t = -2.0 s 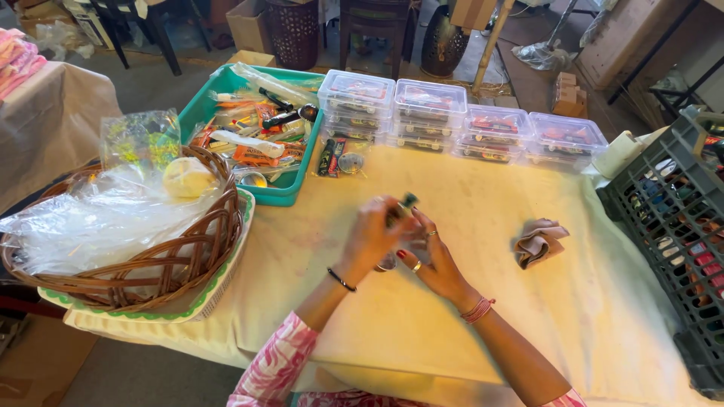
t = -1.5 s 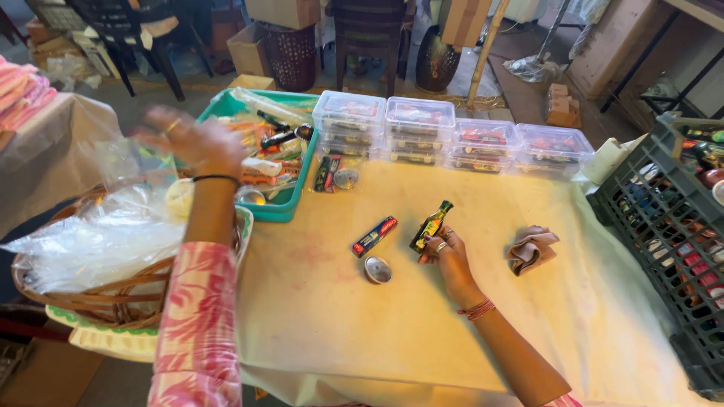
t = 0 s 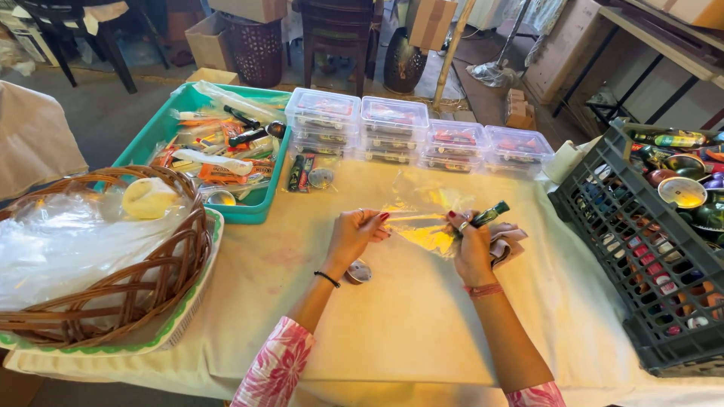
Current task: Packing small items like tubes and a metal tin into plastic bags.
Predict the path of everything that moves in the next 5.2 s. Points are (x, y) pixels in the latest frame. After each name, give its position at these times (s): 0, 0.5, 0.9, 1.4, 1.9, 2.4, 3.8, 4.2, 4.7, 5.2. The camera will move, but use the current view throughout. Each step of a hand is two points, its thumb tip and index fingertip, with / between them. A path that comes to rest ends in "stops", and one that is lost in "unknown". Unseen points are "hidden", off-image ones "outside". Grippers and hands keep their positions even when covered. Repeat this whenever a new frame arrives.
small dark bottle with yellow label: (482, 219) (490, 219) (490, 222) (474, 221) (432, 232) (443, 213) (419, 229) (385, 258) (410, 236) (398, 245)
red and blue toothpaste box: (353, 225) (353, 225) (353, 225) (329, 215) stops
small clear plastic bag: (425, 218) (434, 209) (440, 221) (426, 224) (396, 281) (391, 271) (394, 289) (392, 285) (417, 259) (410, 260)
left hand: (382, 211)/(388, 213) (405, 262)/(384, 228) (394, 236)/(383, 227) (351, 225)/(344, 203) (398, 232)/(388, 219) (394, 246)/(394, 241) (406, 248)/(407, 252) (398, 236)/(401, 244) (403, 250)/(402, 252) (403, 255)/(404, 253)
right hand: (453, 217)/(464, 220) (467, 214)/(472, 215) (467, 216)/(469, 216) (452, 219)/(459, 221) (416, 246)/(426, 243) (452, 210)/(450, 208) (425, 229)/(430, 202) (416, 232)/(402, 224) (434, 228)/(429, 218) (422, 231)/(426, 236)

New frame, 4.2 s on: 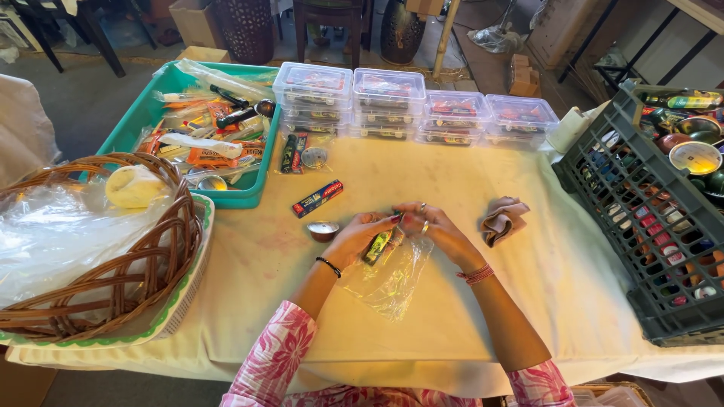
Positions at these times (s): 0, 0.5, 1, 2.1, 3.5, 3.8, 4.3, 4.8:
small dark bottle with yellow label: (380, 242) (405, 219) (393, 227) (390, 250) (393, 231) stops
red and blue toothpaste box: (317, 198) (317, 198) (317, 198) (321, 204) (462, 186) (464, 184) (451, 191) (429, 207)
small clear plastic bag: (388, 269) (413, 241) (406, 243) (423, 243) (415, 246) (410, 246) stops
left hand: (393, 219)/(397, 227) (398, 233)/(398, 235) (399, 238)/(399, 236) (400, 242)/(402, 239) (401, 238)/(399, 237) (401, 236)/(401, 234) stops
right hand: (411, 214)/(397, 207) (429, 210)/(425, 199) (418, 213)/(422, 217) (339, 213)/(337, 198) (463, 200)/(490, 161) (463, 203)/(487, 162) (448, 203)/(473, 163) (438, 205)/(443, 183)

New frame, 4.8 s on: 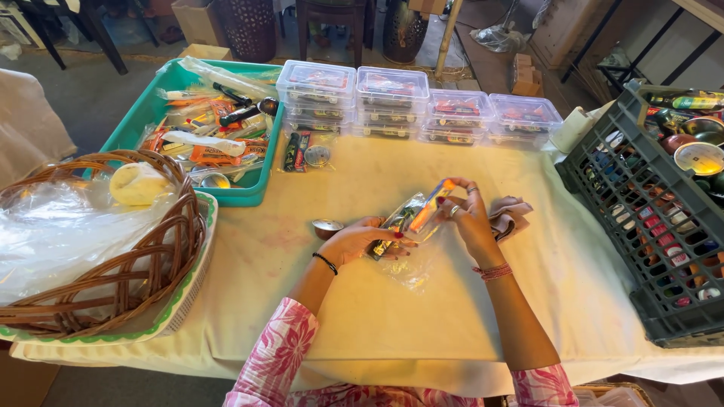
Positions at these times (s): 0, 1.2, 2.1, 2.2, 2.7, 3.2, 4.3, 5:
small dark bottle with yellow label: (390, 233) (386, 240) (402, 223) (405, 224) (395, 235) (394, 236) (382, 240) (371, 242)
red and blue toothpaste box: (430, 207) (402, 245) (414, 231) (417, 232) (407, 242) (406, 242) (395, 245) (387, 245)
small round brown and silver tin: (328, 230) (328, 230) (317, 241) (316, 235) (477, 185) (442, 212) (417, 249) (405, 258)
small clear plastic bag: (411, 242) (410, 244) (423, 232) (426, 233) (416, 246) (414, 245) (405, 247) (394, 245)
left hand: (398, 233)/(404, 231) (400, 230)/(406, 233) (381, 225)/(395, 219) (384, 227)/(397, 222) (407, 254)/(406, 235) (407, 254)/(409, 231) (393, 211)/(400, 221) (387, 203)/(395, 207)
right hand: (439, 205)/(444, 182) (420, 218)/(418, 215) (322, 248)/(325, 232) (327, 235)/(319, 223) (482, 189)/(487, 173) (446, 210)/(439, 189) (427, 211)/(422, 218) (418, 230)/(418, 225)

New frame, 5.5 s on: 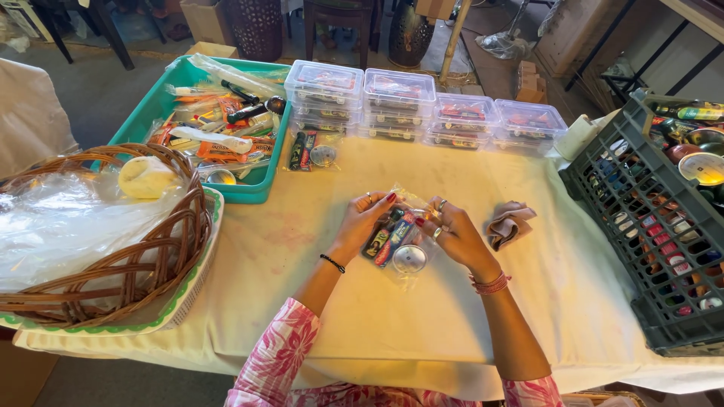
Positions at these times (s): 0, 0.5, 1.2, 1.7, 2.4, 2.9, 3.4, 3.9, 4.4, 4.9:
small dark bottle with yellow label: (381, 234) (383, 226) (390, 209) (370, 206) (384, 218) (389, 228) (394, 229) (388, 230) (393, 220) (393, 216)
red and blue toothpaste box: (395, 239) (398, 230) (404, 206) (383, 202) (400, 215) (405, 223) (410, 226) (401, 228) (409, 219) (406, 215)
small round brown and silver tin: (408, 259) (410, 251) (422, 219) (402, 215) (413, 234) (421, 242) (431, 243) (426, 243) (431, 231) (424, 233)
small clear plastic bag: (400, 237) (400, 225) (409, 207) (390, 199) (402, 218) (408, 225) (413, 223) (414, 223) (415, 218) (413, 215)
left hand: (390, 198)/(399, 201) (389, 193)/(400, 195) (372, 187)/(382, 188) (352, 174)/(360, 173) (378, 186)/(388, 188) (395, 199)/(403, 189) (408, 221)/(410, 201) (409, 218)/(410, 201) (402, 231)/(405, 205) (393, 236)/(385, 225)
right hand: (425, 222)/(423, 220) (423, 217)/(435, 222) (449, 195)/(449, 190) (435, 232)/(421, 223) (406, 229)/(404, 213) (420, 213)/(418, 203) (429, 204)/(424, 206) (437, 201)/(432, 204) (443, 203)/(436, 193) (445, 199)/(438, 194)

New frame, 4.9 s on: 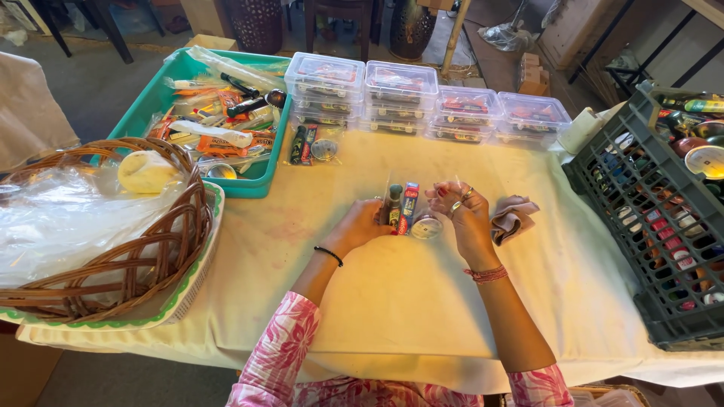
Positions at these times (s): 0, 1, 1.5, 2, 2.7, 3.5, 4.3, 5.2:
small dark bottle with yellow label: (394, 210) (386, 214) (382, 205) (382, 206) (384, 205) (389, 209) (390, 207) (383, 231)
red and blue toothpaste box: (407, 209) (402, 213) (397, 205) (397, 206) (398, 205) (403, 210) (406, 208) (397, 230)
small round brown and silver tin: (425, 227) (421, 230) (416, 219) (415, 221) (416, 221) (419, 223) (422, 224) (387, 151)
small clear plastic bag: (414, 209) (407, 212) (405, 202) (405, 203) (406, 204) (408, 209) (408, 209) (405, 232)
left hand: (394, 231)/(386, 219) (387, 190)/(396, 185) (379, 183)/(388, 177) (374, 180)/(366, 175) (381, 193)/(388, 167) (380, 196)/(391, 174) (377, 184)/(378, 182) (374, 199)/(367, 204)
right hand: (447, 193)/(439, 188) (447, 194)/(436, 190) (449, 190)/(446, 183) (452, 188)/(463, 179) (442, 195)/(440, 179) (443, 198)/(441, 190) (447, 195)/(442, 190) (430, 209)/(431, 208)

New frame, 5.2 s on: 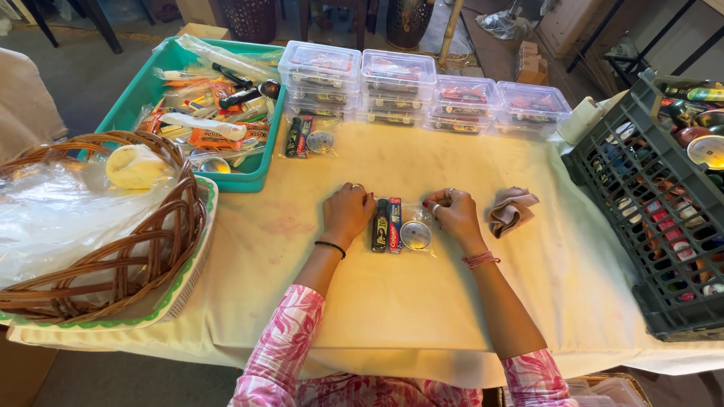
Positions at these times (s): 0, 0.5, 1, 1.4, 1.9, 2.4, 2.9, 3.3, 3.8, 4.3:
small dark bottle with yellow label: (380, 226) (380, 226) (371, 184) (350, 137) (357, 140) stops
red and blue toothpaste box: (395, 225) (395, 225) (383, 182) (361, 136) (369, 139) stops
small clear plastic bag: (403, 227) (393, 225) (386, 184) (362, 137) (374, 142) stops
left hand: (371, 194)/(364, 199) (371, 193)/(363, 199) (337, 171)/(332, 169) (330, 170)/(328, 168) (330, 168)/(327, 164) (355, 181)/(350, 172) (409, 229)/(409, 205) (406, 218)/(408, 203) (385, 206)/(394, 203) (389, 206)/(393, 207)
right hand: (428, 203)/(429, 202) (400, 235)/(403, 202) (380, 208)/(376, 173) (357, 158)/(354, 128) (394, 172)/(400, 138) (498, 198)/(502, 178) outside (616, 172)/(638, 138) (547, 166)/(570, 127) unknown

